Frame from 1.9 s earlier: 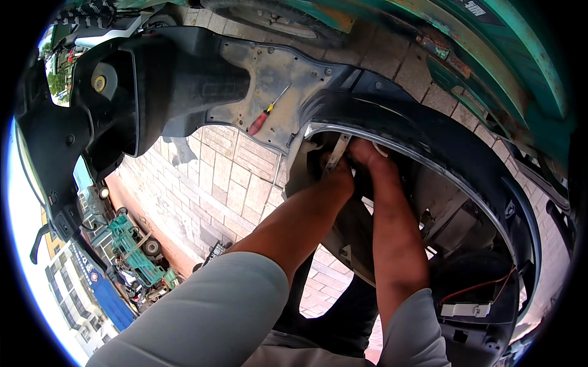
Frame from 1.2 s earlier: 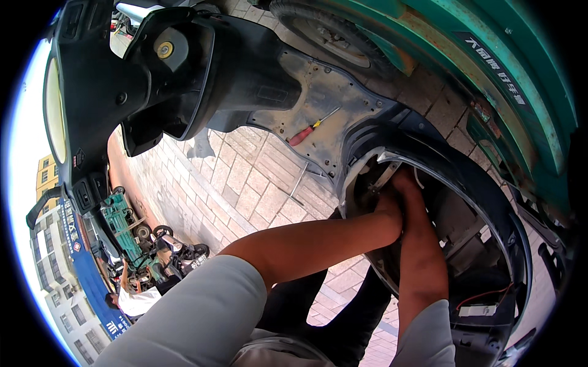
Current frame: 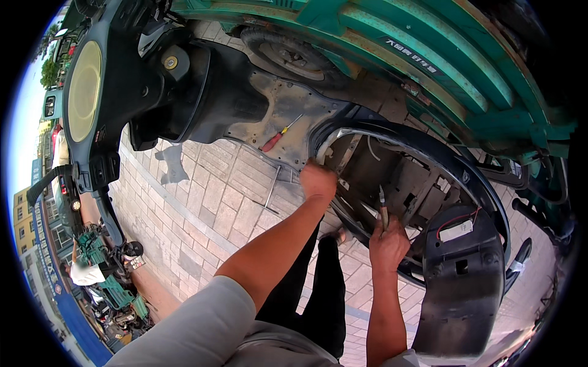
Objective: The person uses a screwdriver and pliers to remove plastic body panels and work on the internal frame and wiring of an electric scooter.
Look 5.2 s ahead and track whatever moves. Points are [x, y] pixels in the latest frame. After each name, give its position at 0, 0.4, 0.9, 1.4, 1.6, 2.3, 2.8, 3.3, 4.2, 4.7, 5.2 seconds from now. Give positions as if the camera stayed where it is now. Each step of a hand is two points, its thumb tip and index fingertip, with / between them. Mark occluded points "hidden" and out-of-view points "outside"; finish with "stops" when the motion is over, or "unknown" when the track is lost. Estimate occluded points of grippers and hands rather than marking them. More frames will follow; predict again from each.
pliers with worn orange handles: [383, 208] [387, 204] [386, 200] [392, 203] [395, 205] [400, 207] [398, 206] [398, 206] [390, 204] [381, 194] [379, 196]
left hand: [323, 166]/[318, 163] [316, 162]/[315, 162] [320, 162]/[317, 161] [330, 166]/[325, 165] [334, 167]/[327, 163] [337, 167]/[328, 159] [336, 168]/[325, 159] [336, 167]/[326, 160] [326, 167]/[324, 165] [317, 152]/[305, 145] [321, 146]/[310, 135]
right hand: [382, 220]/[389, 218] [383, 216]/[392, 213] [384, 213]/[391, 213] [388, 212]/[395, 214] [390, 211]/[397, 208] [394, 209]/[402, 203] [393, 211]/[400, 206] [392, 211]/[399, 205] [386, 213]/[394, 213] [376, 211]/[386, 212] [377, 210]/[385, 213]

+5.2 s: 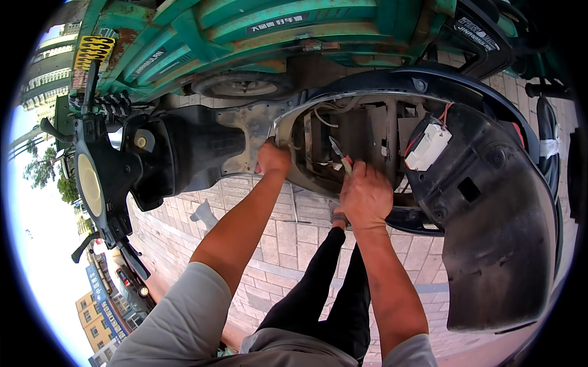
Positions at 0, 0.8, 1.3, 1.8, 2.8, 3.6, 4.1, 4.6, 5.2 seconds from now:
pliers with worn orange handles: [343, 160] [338, 161] [341, 160] [364, 158] [387, 156] [411, 149] hidden hidden hidden
left hand: [286, 144]/[275, 140] [279, 141]/[273, 139] [282, 141]/[272, 138] [290, 138]/[281, 137] [296, 204]/[292, 196] [247, 152]/[244, 145] [243, 147]/[246, 142] [248, 143]/[251, 139] [249, 145]/[252, 140]
right hand: [350, 175]/[357, 174] [351, 173]/[355, 176] [351, 174]/[357, 175] [364, 172]/[371, 164] [380, 167]/[395, 154] [404, 160]/[420, 144] [425, 157]/[449, 133] [450, 161]/[459, 134] [439, 159]/[459, 135]

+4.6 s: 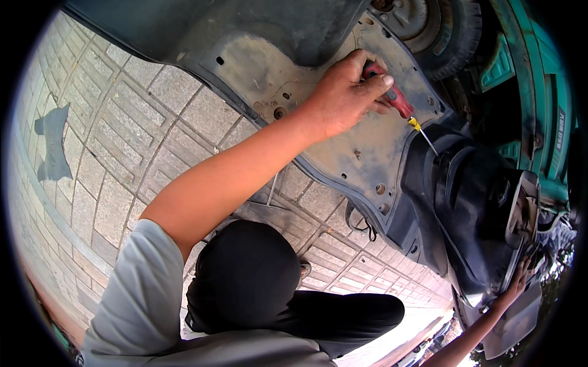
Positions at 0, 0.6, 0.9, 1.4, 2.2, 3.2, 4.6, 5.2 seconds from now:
red-handled screwdriver with yellow collar: [404, 110] [402, 113] [396, 114] [396, 114] [412, 100] [410, 97] [368, 70] [394, 78]
left hand: [390, 79]/[384, 77] [383, 84]/[380, 80] [376, 84]/[375, 82] [375, 84]/[375, 83] [402, 70]/[410, 57] [416, 65]/[406, 59] [380, 35]/[366, 28] [406, 41]/[393, 33]

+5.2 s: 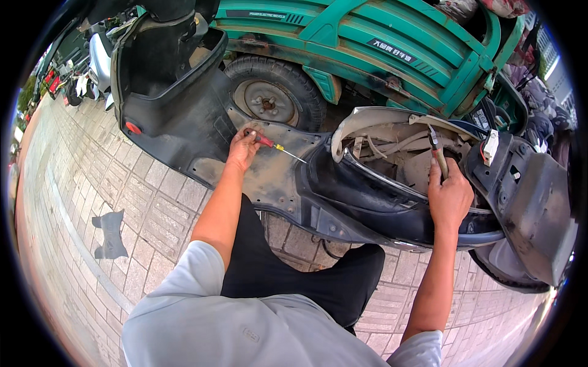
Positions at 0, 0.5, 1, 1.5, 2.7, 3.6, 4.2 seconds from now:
red-handled screwdriver with yellow collar: [273, 144] [273, 149] [272, 146] [273, 148] [270, 148] [260, 174] [273, 192]
left hand: [255, 127]/[256, 126] [261, 131]/[257, 132] [257, 128]/[254, 127] [257, 129]/[256, 133] [253, 130]/[254, 135] [265, 141]/[264, 141] [304, 170]/[308, 162]

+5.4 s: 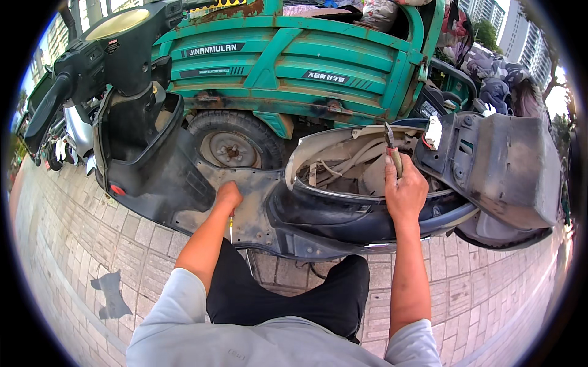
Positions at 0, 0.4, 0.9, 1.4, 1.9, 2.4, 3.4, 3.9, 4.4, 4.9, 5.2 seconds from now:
red-handled screwdriver with yellow collar: [231, 218] [246, 262] [277, 259] [324, 273] [363, 268] [361, 266] [364, 266] [361, 265] [366, 266] [361, 264] [369, 268]
pliers with worn orange handles: [392, 150] [285, 216] [320, 275] [239, 207] [225, 218] stops
left hand: [236, 192]/[234, 188] [264, 228]/[269, 213] [315, 292]/[329, 285] [243, 212]/[243, 203] [274, 208]/[271, 192] [360, 212]/[359, 195] [359, 212]/[353, 200] [358, 211]/[356, 196] [352, 212]/[356, 196] [372, 231]/[371, 238] [371, 231]/[376, 238]
right hand: [391, 160]/[398, 159] [288, 232]/[294, 221] [299, 275]/[286, 265] [326, 287]/[315, 283] [364, 282]/[354, 277] [361, 279]/[351, 275] [368, 277]/[354, 277] [364, 267]/[344, 270] [371, 265]/[348, 272] [368, 264]/[343, 271] [384, 282]/[352, 282]

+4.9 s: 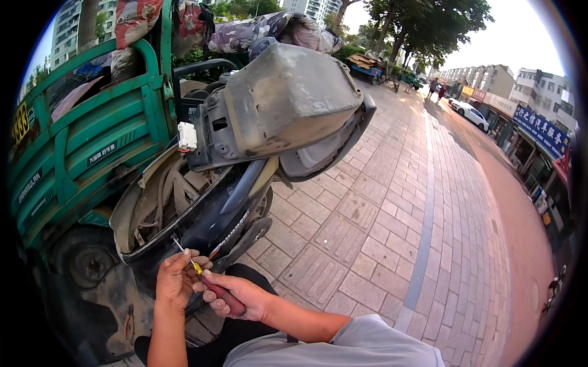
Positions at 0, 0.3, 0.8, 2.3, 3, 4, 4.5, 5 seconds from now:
red-handled screwdriver with yellow collar: [205, 278] [212, 276] [207, 281] [209, 283] [212, 276] [211, 281] [223, 288] [180, 212]
left hand: [187, 250]/[196, 254] [189, 250]/[200, 251] [187, 249]/[203, 250] [191, 250]/[202, 252] [190, 247]/[200, 247] [177, 230]/[193, 235] [132, 269]/[137, 273] [120, 306]/[115, 306]
right hand: [206, 275]/[198, 293] [231, 276]/[210, 296] [220, 311]/[222, 301] [230, 316]/[223, 300] [237, 295]/[220, 294] [227, 301]/[219, 294] [234, 306]/[222, 292] [190, 228]/[181, 204]

